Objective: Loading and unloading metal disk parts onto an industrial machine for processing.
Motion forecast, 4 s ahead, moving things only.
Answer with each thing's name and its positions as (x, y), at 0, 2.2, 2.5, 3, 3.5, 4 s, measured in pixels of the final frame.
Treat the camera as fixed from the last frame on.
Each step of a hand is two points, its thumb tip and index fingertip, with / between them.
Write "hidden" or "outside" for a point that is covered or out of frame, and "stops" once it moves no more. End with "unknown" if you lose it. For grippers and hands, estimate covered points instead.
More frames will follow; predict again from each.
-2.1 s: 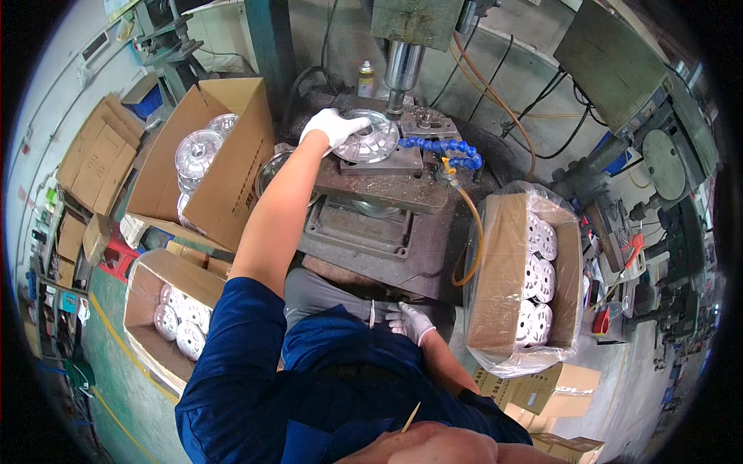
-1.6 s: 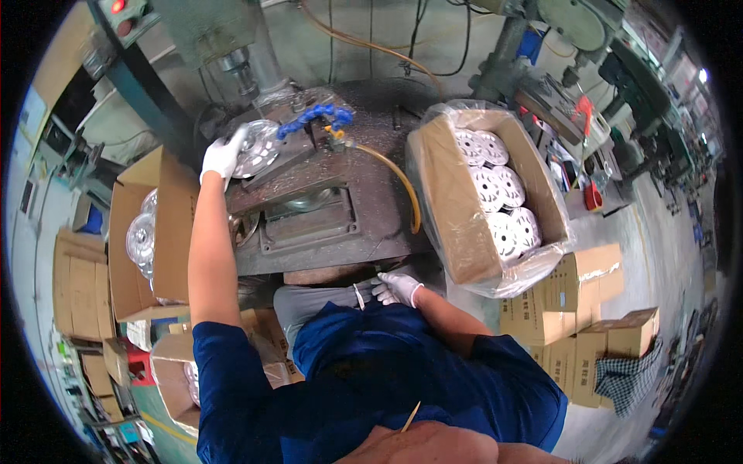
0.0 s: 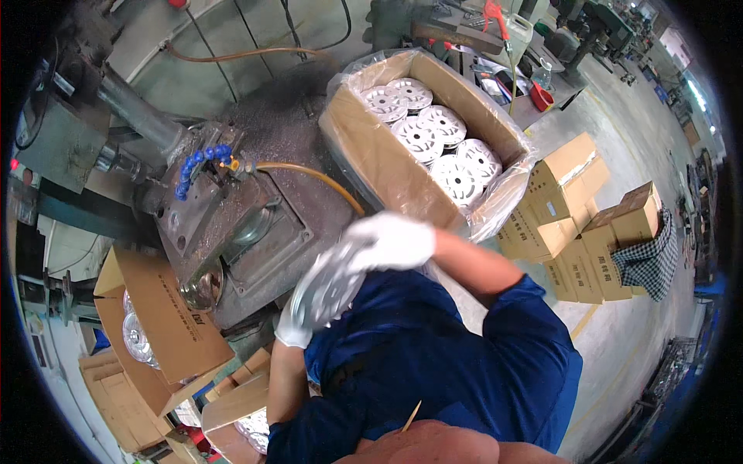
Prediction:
round silver metal disk: (329, 285) hidden hidden (410, 94) stops
round silver metal disk: hidden (294, 425) (277, 428) (199, 413) (254, 298) (230, 303)
left hand: (299, 287)/(326, 284) (296, 430)/(287, 428) (268, 441)/(266, 437) (205, 438)/(199, 428) (290, 330)/(267, 297) (237, 281)/(214, 266)
right hand: (356, 261)/(348, 245) (339, 260)/(340, 248) (347, 262)/(347, 252) (342, 281)/(329, 279) (288, 266)/(279, 268) (278, 266)/(272, 270)

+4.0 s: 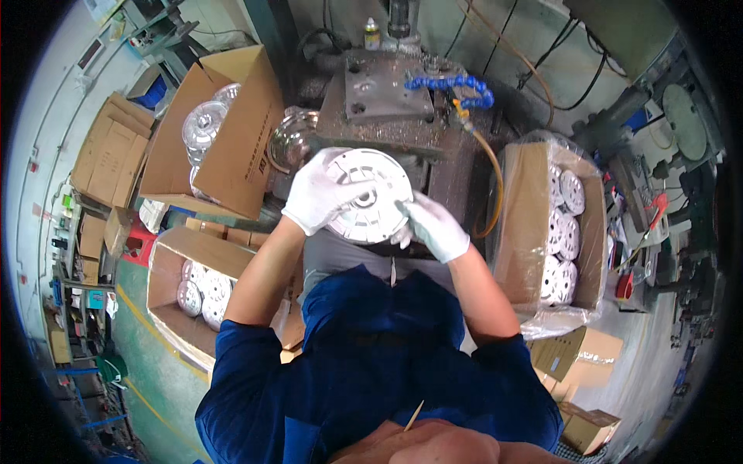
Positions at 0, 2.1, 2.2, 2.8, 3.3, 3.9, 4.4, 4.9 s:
round silver metal disk: (366, 196) (374, 90) (373, 91) (375, 89) (374, 89) (370, 81) (271, 205) (481, 235)
left hand: (367, 184)/(353, 153) (369, 76)/(347, 79) (370, 76)/(346, 79) (371, 75)/(348, 80) (369, 75)/(347, 81) (350, 56)/(333, 62) (281, 191)/(294, 203) (379, 230)/(378, 240)
right hand: (407, 207)/(392, 203) (419, 257)/(405, 262) (419, 258)/(405, 263) (420, 258)/(406, 264) (421, 258)/(407, 263) (424, 256)/(409, 261) (406, 272)/(401, 263) (522, 253)/(519, 241)

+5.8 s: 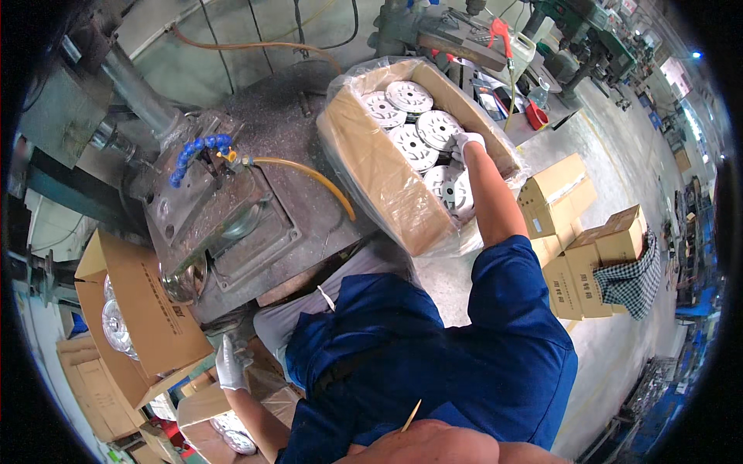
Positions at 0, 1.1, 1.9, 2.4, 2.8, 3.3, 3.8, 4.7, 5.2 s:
round silver metal disk: (240, 423) (240, 423) (245, 417) (197, 446) (248, 321) (254, 297) (171, 213) (175, 194) (179, 193)
left hand: (223, 336)/(233, 334) (237, 441)/(238, 430) (245, 421)/(252, 419) (211, 451)/(213, 449) (263, 347)/(250, 335) (249, 286)/(210, 266) (161, 204)/(153, 206) (166, 183)/(136, 191) (170, 182)/(141, 186)
right hand: (451, 135)/(452, 141) (366, 258)/(352, 248) (341, 270)/(339, 258) (341, 276)/(336, 269) (269, 293)/(267, 306) (276, 276)/(258, 266) (325, 272)/(319, 275) (346, 275)/(343, 276) (347, 277)/(345, 276)

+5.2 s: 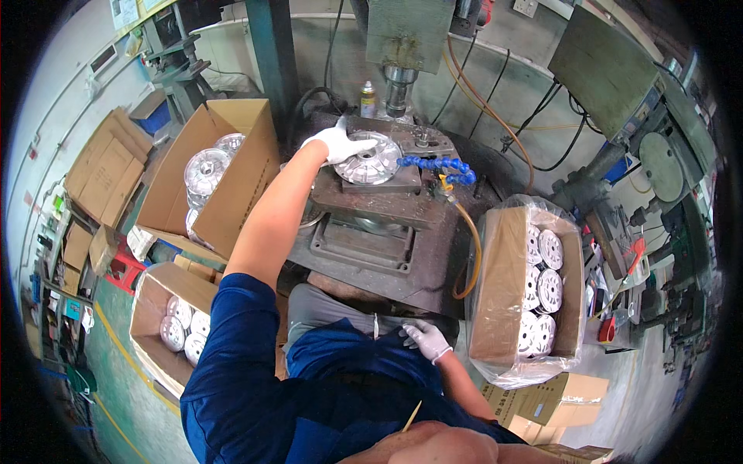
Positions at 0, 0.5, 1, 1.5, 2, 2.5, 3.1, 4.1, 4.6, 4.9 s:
round silver metal disk: (367, 158) (364, 155) (365, 155) (366, 156) (366, 156) (365, 155) (366, 153) (365, 150) (264, 202) (307, 313)
left hand: (376, 146)/(341, 120) (370, 142)/(341, 126) (370, 142)/(343, 134) (365, 143)/(344, 134) (369, 142)/(347, 136) (364, 142)/(344, 133) (354, 128)/(336, 127) (338, 130)/(328, 132) (275, 193)/(276, 183) (314, 293)/(326, 311)
right hand: (407, 328)/(403, 326) (408, 332)/(405, 331) (407, 315)/(395, 320) (409, 314)/(397, 319) (409, 316)/(398, 321) (410, 315)/(398, 319) (411, 315)/(398, 319) (412, 314)/(400, 318) (408, 323)/(398, 323) (377, 317)/(378, 293)

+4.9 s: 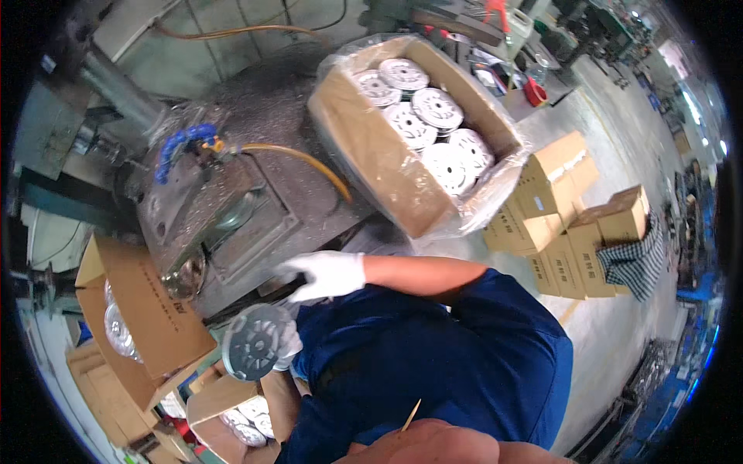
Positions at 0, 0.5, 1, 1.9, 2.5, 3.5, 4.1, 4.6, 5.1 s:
round silver metal disk: (255, 342) (435, 134) (479, 151) (476, 153) stops
round silver metal disk: (244, 432) (244, 432) (244, 432) (244, 432) (244, 432) (234, 415) (246, 429) (181, 435) (231, 280)
left hand: (252, 318)/(272, 321) (266, 288)/(289, 284) (253, 299)/(273, 295) (222, 397)/(221, 388) (266, 443)/(264, 433) (246, 436)/(242, 431) (253, 427)/(246, 426) (214, 434)/(207, 430) (253, 304)/(242, 304)
right hand: (298, 295)/(286, 270) (458, 120)/(451, 112) (496, 134)/(501, 136) (439, 155)/(434, 132) (351, 259)/(349, 243) (373, 251)/(370, 240) (380, 262)/(377, 243) (339, 266)/(335, 250) (276, 285)/(264, 274)

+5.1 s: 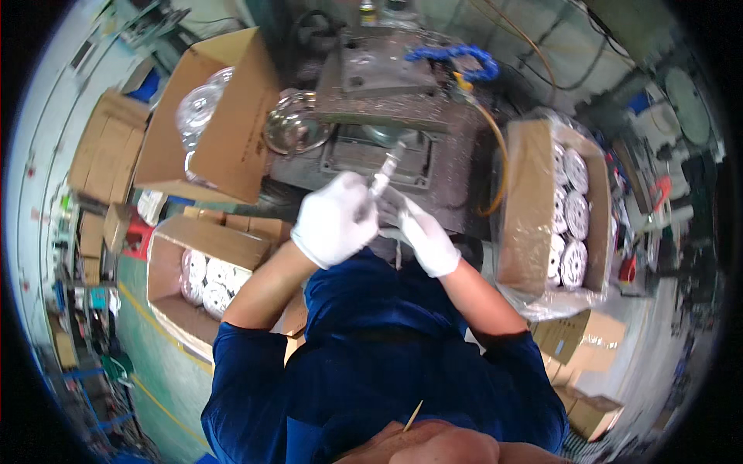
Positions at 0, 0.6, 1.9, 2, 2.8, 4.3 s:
round silver metal disk: (384, 176) (382, 199) (375, 67) stops
left hand: (366, 210)/(359, 201) (387, 192)/(366, 152) (375, 54)/(348, 56) stops
right hand: (399, 215)/(387, 197) (414, 189)/(392, 193) (447, 242)/(431, 249) stops

